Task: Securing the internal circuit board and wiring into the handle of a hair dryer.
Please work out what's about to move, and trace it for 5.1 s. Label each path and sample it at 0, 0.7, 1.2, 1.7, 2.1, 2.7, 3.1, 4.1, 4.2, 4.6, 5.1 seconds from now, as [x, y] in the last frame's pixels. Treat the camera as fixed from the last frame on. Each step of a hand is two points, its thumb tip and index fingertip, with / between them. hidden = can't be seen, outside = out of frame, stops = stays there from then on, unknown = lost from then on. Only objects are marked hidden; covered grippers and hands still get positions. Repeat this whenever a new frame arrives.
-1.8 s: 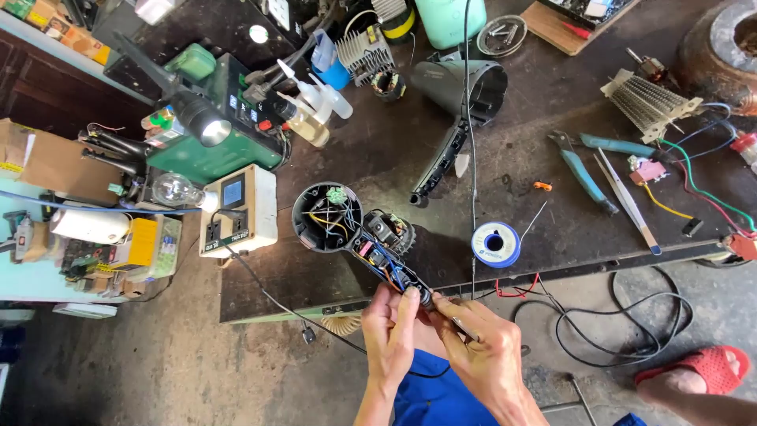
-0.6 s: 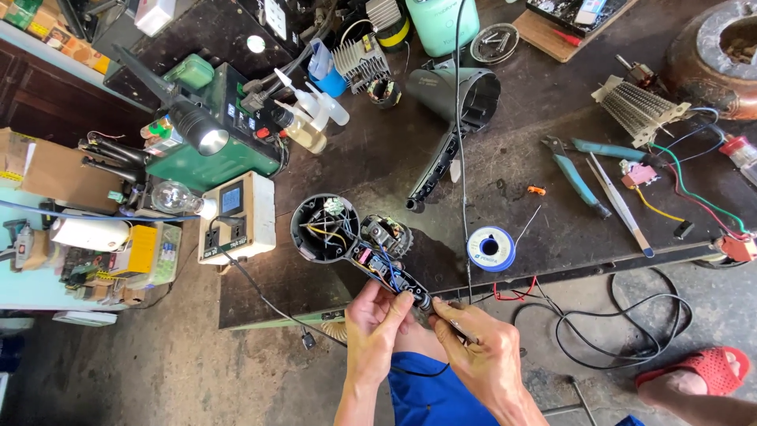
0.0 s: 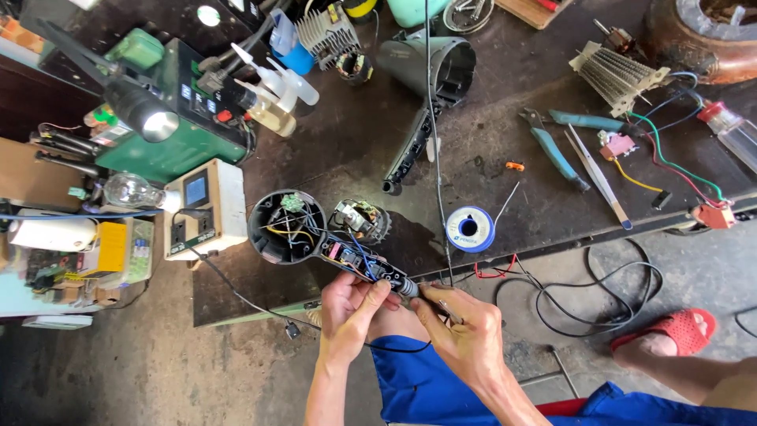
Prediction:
open grey hair dryer body with wiring: [321, 243] [319, 245] [318, 249] [317, 250] [318, 254] [315, 260] [314, 260] [320, 246] stops
yellow and black screwdriver: [445, 316] [445, 312] [452, 313] [458, 300] [447, 291] [449, 285] [447, 284] [531, 149] [528, 148] [516, 261] [439, 293]
small orange cord clamp: [515, 166] [515, 166] [515, 166] [515, 166] [515, 166] [515, 166] [515, 166] [516, 160] [515, 160] [460, 209] [383, 275]
left hand: [388, 284]/[386, 282] [394, 287]/[389, 264] [393, 288]/[386, 262] [389, 287]/[388, 263] [392, 289]/[390, 267] [391, 292]/[393, 266] [393, 286]/[397, 273] [387, 276]/[388, 262] [386, 277]/[390, 271] [383, 280]/[387, 277] [382, 286]/[383, 283]
right hand: [417, 303]/[421, 293] [417, 303]/[421, 291] [444, 312]/[443, 296] [441, 316]/[438, 284] [418, 294]/[426, 292] [411, 290]/[428, 295] [409, 290]/[425, 298] [522, 169]/[535, 163] [527, 167]/[526, 158] [458, 266]/[455, 265] [388, 280]/[388, 277]

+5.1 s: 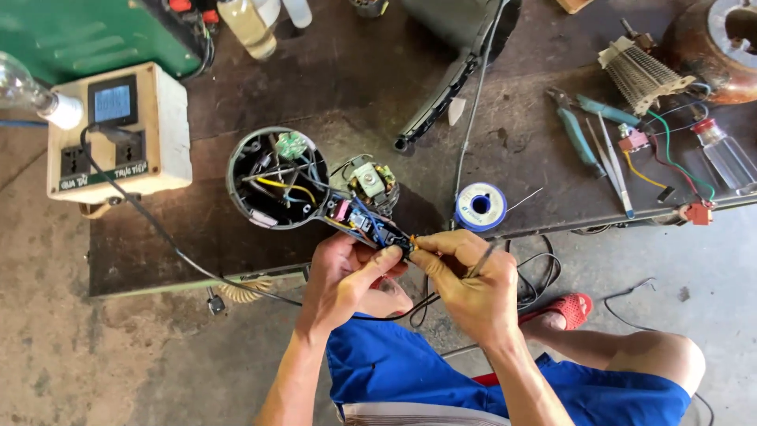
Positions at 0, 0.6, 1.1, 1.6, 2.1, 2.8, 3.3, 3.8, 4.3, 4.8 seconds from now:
yellow and black screwdriver: [478, 265] [460, 270] [459, 264] [431, 299] [441, 297] [411, 311] [568, 388] [588, 382] [614, 375] [585, 325]
right hand: [414, 248]/[416, 244] [407, 257]/[404, 252] [406, 254]/[407, 250] [404, 258]/[407, 255] [406, 262]/[407, 251] [401, 259]/[399, 254] [523, 373]/[519, 403] unknown

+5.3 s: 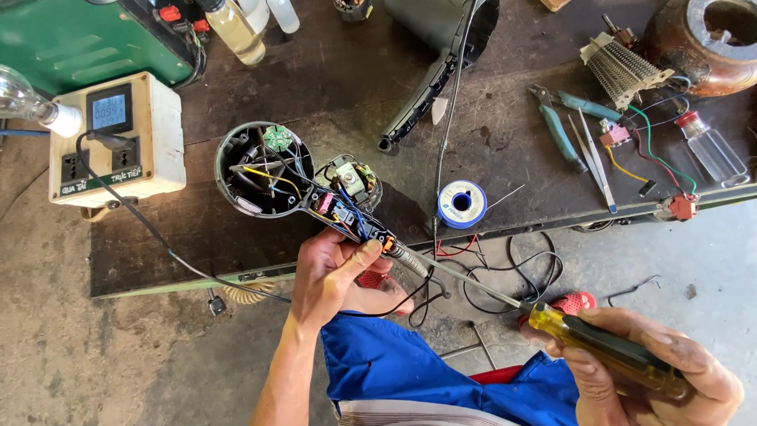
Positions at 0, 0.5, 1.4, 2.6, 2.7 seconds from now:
yellow and black screwdriver: [542, 316] [551, 292] [558, 286] [517, 336] [526, 320]
right hand: [582, 339]/[626, 333] [591, 317]/[654, 299] [610, 303]/[666, 291] [541, 360]/[547, 358] [541, 348]/[561, 335]

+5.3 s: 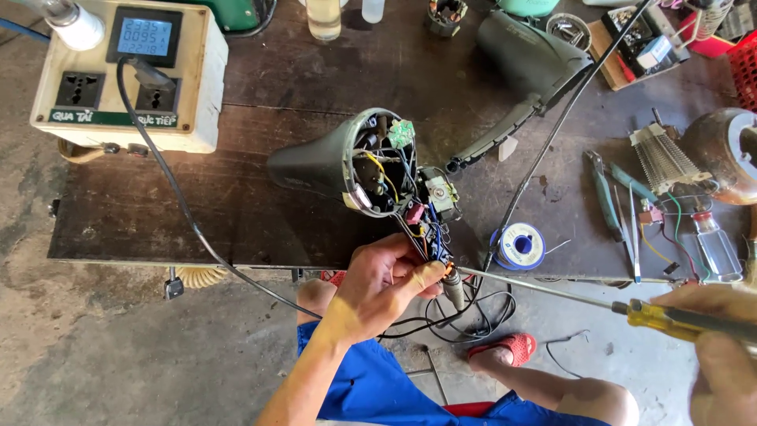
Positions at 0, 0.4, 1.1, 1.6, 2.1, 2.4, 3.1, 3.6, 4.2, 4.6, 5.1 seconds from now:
yellow and black screwdriver: [632, 311] [625, 310] [613, 315] [612, 324] [615, 312] [607, 312] [620, 317] [620, 323] [638, 348] [621, 345] [626, 344]
right hand: [703, 334]/[682, 302] [706, 340]/[738, 306] [663, 316]/[671, 322] [658, 343]/[681, 340] [669, 327]/[684, 307] [652, 336]/[685, 319] [671, 351]/[707, 316] [678, 365]/[702, 316] [696, 380]/[673, 345] [658, 368]/[650, 351] [661, 380]/[739, 377]

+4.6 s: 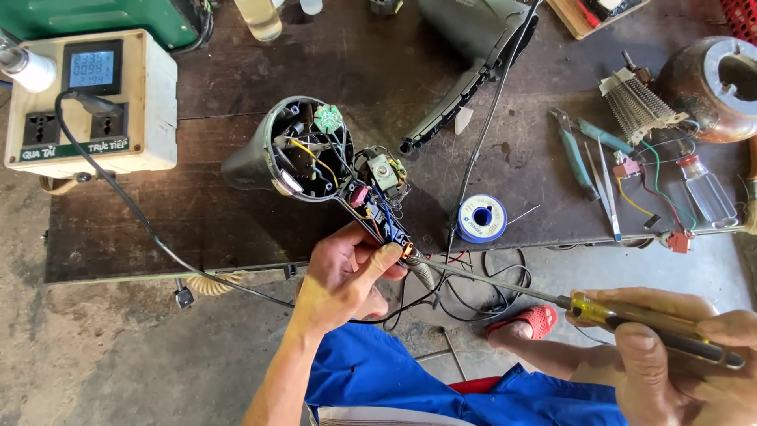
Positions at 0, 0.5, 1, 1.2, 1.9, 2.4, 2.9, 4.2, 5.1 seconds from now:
yellow and black screwdriver: [582, 308] [577, 306] [575, 293] [579, 296] [574, 306] [574, 314] [560, 303] [568, 295] [580, 300]
right hand: [616, 327]/[614, 311] [614, 339]/[687, 328] [634, 316]/[645, 292] [643, 317]/[628, 283] [600, 339]/[645, 317] [583, 346]/[659, 319] [564, 318]/[635, 300] [594, 315]/[648, 300] [600, 338]/[658, 311]

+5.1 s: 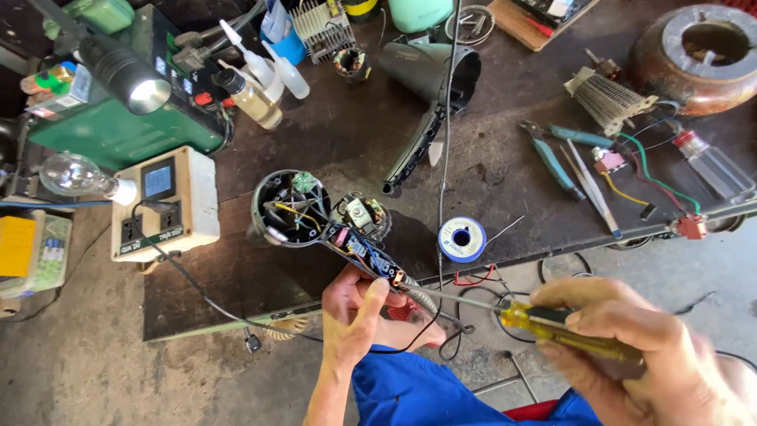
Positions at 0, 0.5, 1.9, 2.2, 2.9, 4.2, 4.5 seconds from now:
yellow and black screwdriver: [520, 315] [519, 310] [542, 286] [542, 289] [545, 298] [535, 309] [552, 318]
left hand: [384, 280]/[391, 278] [383, 280]/[389, 278] [387, 286]/[392, 286] [388, 276]/[393, 278] [387, 276]/[393, 280] [394, 281]/[399, 283] [397, 288]/[399, 288]
right hand: [549, 349]/[585, 318] [557, 334]/[584, 296] [570, 341]/[578, 257] unknown

